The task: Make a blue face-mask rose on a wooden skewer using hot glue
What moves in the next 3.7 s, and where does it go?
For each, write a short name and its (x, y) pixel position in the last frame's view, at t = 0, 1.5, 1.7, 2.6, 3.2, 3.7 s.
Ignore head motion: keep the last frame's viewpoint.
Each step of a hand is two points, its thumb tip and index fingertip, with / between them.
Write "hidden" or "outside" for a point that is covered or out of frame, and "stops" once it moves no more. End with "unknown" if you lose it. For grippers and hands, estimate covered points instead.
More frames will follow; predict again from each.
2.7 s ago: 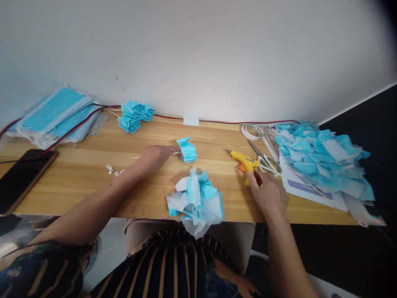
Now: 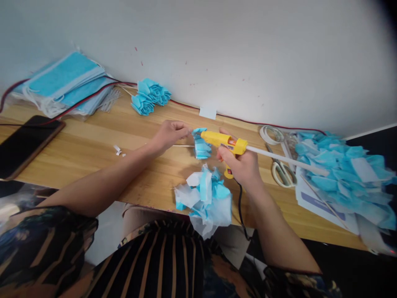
yellow hot glue gun: (226, 144) (239, 143) (233, 147) (230, 142) (235, 140) (259, 161)
right hand: (217, 147)/(217, 155) (229, 147)/(223, 150) (223, 151)/(219, 159) (220, 147)/(220, 155) (225, 146)/(225, 131) (262, 169)/(256, 151)

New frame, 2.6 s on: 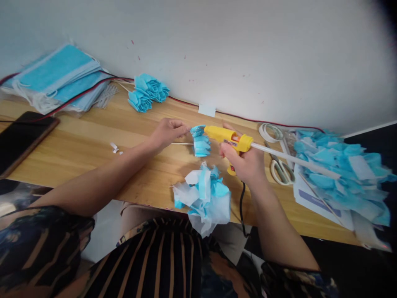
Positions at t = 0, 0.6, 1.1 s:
yellow hot glue gun: (230, 139) (233, 137) (257, 159)
right hand: (219, 145)/(219, 153) (224, 143)/(224, 129) (261, 167)/(255, 149)

